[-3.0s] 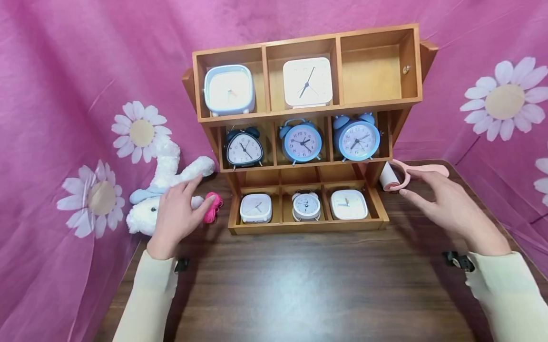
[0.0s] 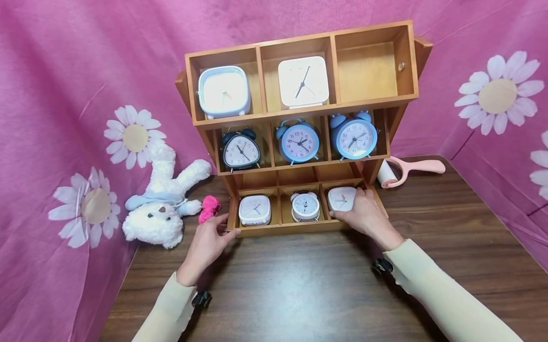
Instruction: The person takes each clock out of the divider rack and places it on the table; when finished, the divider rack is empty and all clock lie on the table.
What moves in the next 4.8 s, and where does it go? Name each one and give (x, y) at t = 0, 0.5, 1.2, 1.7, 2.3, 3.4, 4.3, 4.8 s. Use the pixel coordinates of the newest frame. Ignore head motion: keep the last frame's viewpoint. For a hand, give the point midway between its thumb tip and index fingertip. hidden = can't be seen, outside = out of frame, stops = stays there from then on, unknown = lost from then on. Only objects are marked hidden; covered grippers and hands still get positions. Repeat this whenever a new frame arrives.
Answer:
white rounded-square alarm clock: (342, 199) (343, 199) (352, 196) (368, 197) (392, 193) (404, 199) (403, 203) (403, 204)
right hand: (353, 202) (353, 203) (363, 197) (379, 198) (405, 193) (420, 198) (417, 204) (419, 205)

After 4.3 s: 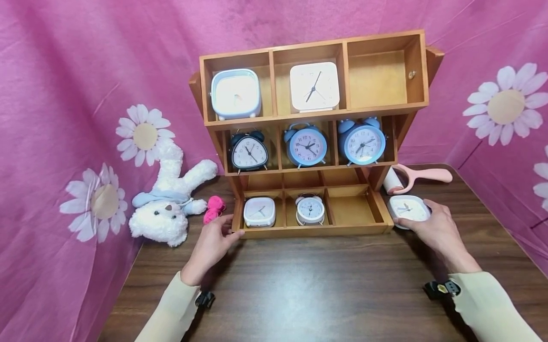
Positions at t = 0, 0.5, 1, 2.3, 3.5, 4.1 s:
right hand: (423, 211) (425, 213) (432, 212) (378, 209) (322, 209) (317, 208)

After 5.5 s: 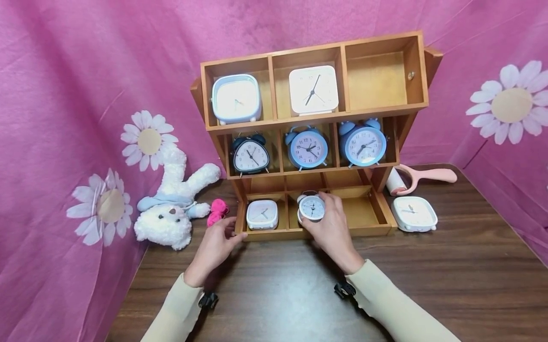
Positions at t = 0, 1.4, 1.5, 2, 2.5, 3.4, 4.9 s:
white round twin-bell alarm clock: (312, 208) (376, 212) (381, 211) (412, 206) (452, 203) (460, 208) (462, 214)
right hand: (318, 207) (385, 210) (391, 209) (424, 203) (467, 200) (476, 201) (488, 204)

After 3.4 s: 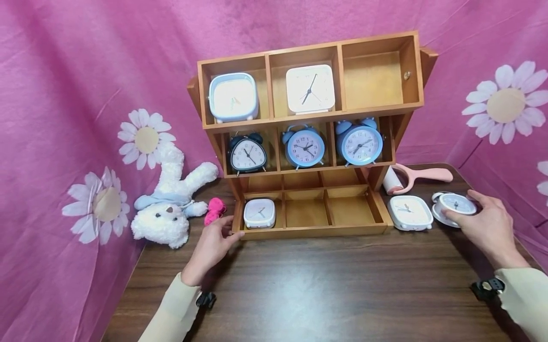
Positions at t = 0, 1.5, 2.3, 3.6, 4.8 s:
right hand: (471, 201) (483, 203) (424, 210) (308, 218) (264, 215)

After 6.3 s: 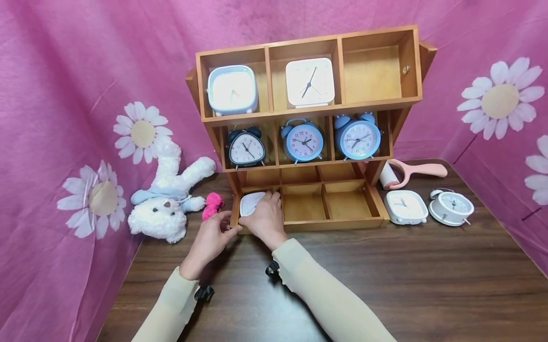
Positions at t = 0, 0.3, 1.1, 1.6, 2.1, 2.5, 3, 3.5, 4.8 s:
small white square alarm clock: (253, 204) (252, 203) (250, 205) (248, 213) (244, 223) (242, 235) (251, 245) (253, 248) (256, 250)
right hand: (257, 208) (256, 206) (255, 207) (250, 217) (249, 229) (247, 241) (257, 251) (259, 255) (268, 242)

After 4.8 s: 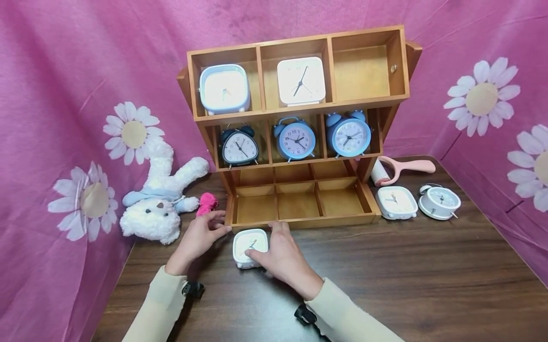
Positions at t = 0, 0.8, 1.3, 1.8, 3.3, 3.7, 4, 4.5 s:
light blue twin-bell alarm clock: (350, 137) (350, 137) (350, 137) (350, 137) (351, 138) (355, 137) (353, 143) (346, 158)
right hand: (263, 240) (313, 212) (343, 184) (364, 162) (359, 141) (364, 139) (363, 146) (357, 164)

